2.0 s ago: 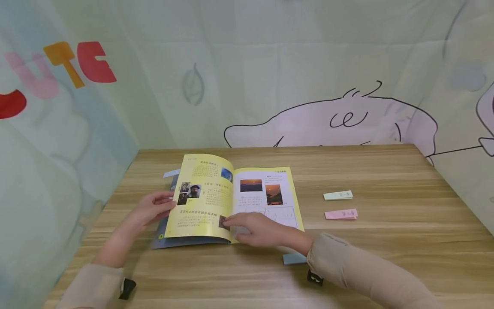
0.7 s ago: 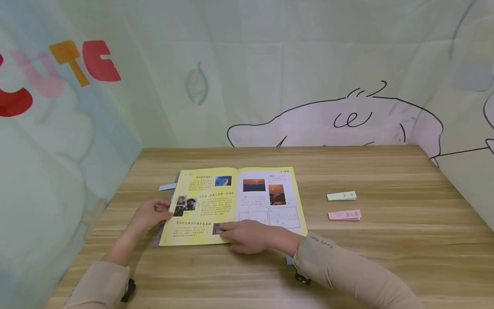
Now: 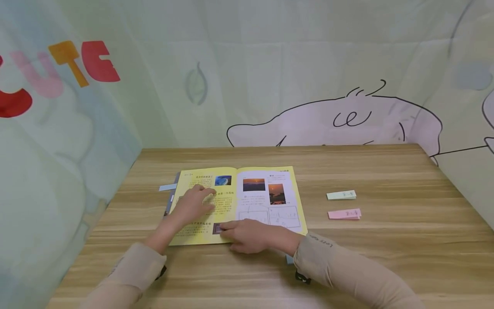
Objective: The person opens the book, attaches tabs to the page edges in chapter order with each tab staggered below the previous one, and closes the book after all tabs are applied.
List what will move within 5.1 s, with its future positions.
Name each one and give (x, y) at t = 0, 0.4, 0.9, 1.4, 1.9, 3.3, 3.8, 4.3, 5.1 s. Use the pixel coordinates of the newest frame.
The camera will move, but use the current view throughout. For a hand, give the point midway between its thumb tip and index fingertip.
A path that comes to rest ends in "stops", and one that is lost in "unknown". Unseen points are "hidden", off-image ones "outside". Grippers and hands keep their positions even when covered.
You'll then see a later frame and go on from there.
left hand: (206, 198) (210, 201) (223, 199) (248, 211) (260, 230) (255, 225) (256, 228) (257, 231) (263, 190)
right hand: (217, 241) (216, 238) (232, 217) (262, 203) (282, 198) (291, 197) (289, 198) (287, 195) (265, 193)

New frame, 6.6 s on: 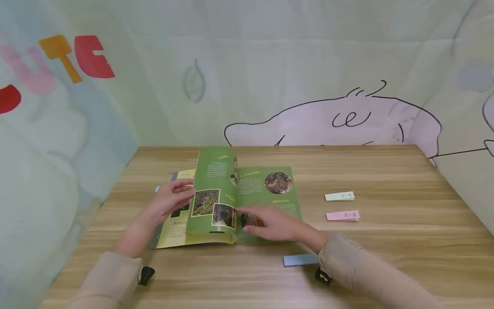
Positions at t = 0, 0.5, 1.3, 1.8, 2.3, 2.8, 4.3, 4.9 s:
left hand: (187, 186) (170, 196) (163, 204) (161, 204) (179, 196) (219, 190) (257, 229) (256, 231)
right hand: (230, 217) (220, 228) (213, 234) unknown

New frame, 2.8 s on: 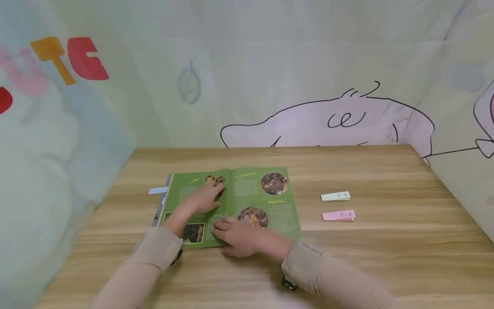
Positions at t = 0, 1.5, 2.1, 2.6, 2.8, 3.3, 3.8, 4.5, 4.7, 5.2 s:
left hand: (215, 192) (253, 230) (252, 232) (253, 229) (252, 229) (252, 233) (252, 213) (246, 190) (244, 190) (220, 191)
right hand: (208, 237) (268, 200) (281, 201) (285, 197) (285, 196) (283, 196) (269, 192) (242, 197) (242, 197) (246, 199)

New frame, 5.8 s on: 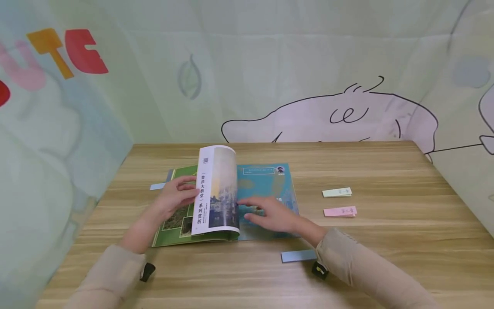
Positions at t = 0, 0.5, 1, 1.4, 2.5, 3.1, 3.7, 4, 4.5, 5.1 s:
left hand: (191, 184) (171, 188) (161, 196) (160, 200) (172, 202) (217, 195) (217, 194) (221, 194) (244, 188) (279, 190)
right hand: (232, 208) (222, 221) (217, 228) (214, 231) (210, 235) (210, 236) (210, 234) (212, 229) (239, 211) (292, 189)

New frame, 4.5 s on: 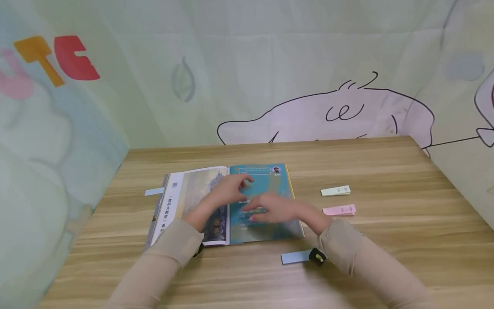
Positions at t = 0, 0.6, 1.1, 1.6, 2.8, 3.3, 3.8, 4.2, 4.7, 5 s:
pale green labeled sticky tab: (335, 191) (335, 191) (335, 191) (335, 191) (334, 192) (334, 192) (333, 192) (333, 192) (330, 189) (323, 183)
left hand: (241, 190) (277, 191) (307, 193) (319, 191) (314, 194) (314, 194) (314, 193) (314, 193) (311, 190) (291, 174)
right hand: (236, 214) (290, 190) (325, 185) (325, 189) (324, 190) (324, 190) (323, 191) (323, 191) (322, 184) (315, 181)

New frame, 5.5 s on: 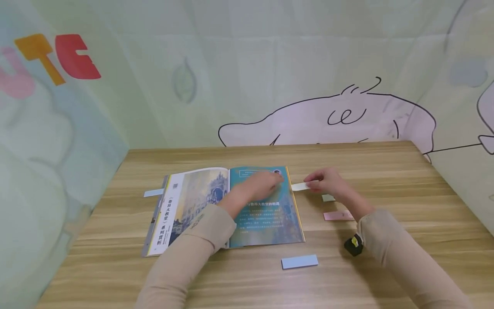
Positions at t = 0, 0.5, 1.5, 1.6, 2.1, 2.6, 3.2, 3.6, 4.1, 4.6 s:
left hand: (272, 182) (274, 193) (277, 196) (277, 197) (276, 197) (273, 196) (257, 214) (255, 231) stops
right hand: (296, 184) (289, 188) (291, 187) (292, 187) (296, 185) (302, 185) (299, 193) (293, 206) (289, 213) (289, 213)

